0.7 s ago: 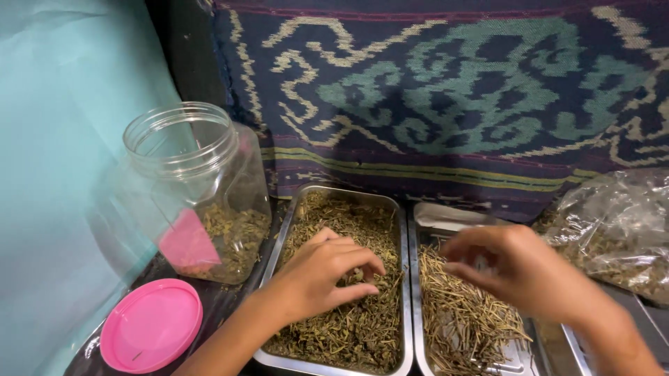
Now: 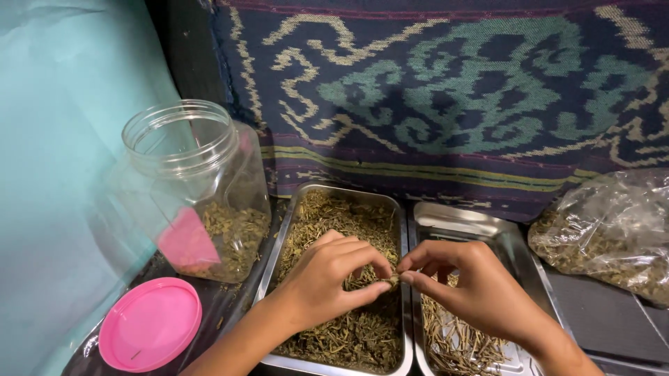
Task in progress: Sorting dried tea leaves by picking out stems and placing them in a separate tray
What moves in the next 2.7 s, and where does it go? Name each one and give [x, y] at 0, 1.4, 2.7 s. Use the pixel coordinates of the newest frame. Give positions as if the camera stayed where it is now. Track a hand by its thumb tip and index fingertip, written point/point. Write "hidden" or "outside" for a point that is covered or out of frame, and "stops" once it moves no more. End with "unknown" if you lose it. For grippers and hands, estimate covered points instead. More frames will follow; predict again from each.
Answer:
left hand: [389, 287]/[388, 275] [357, 265]/[364, 249] [354, 283]/[349, 274]
right hand: [401, 279]/[398, 278] [396, 313]/[386, 298] [394, 306]/[385, 298]

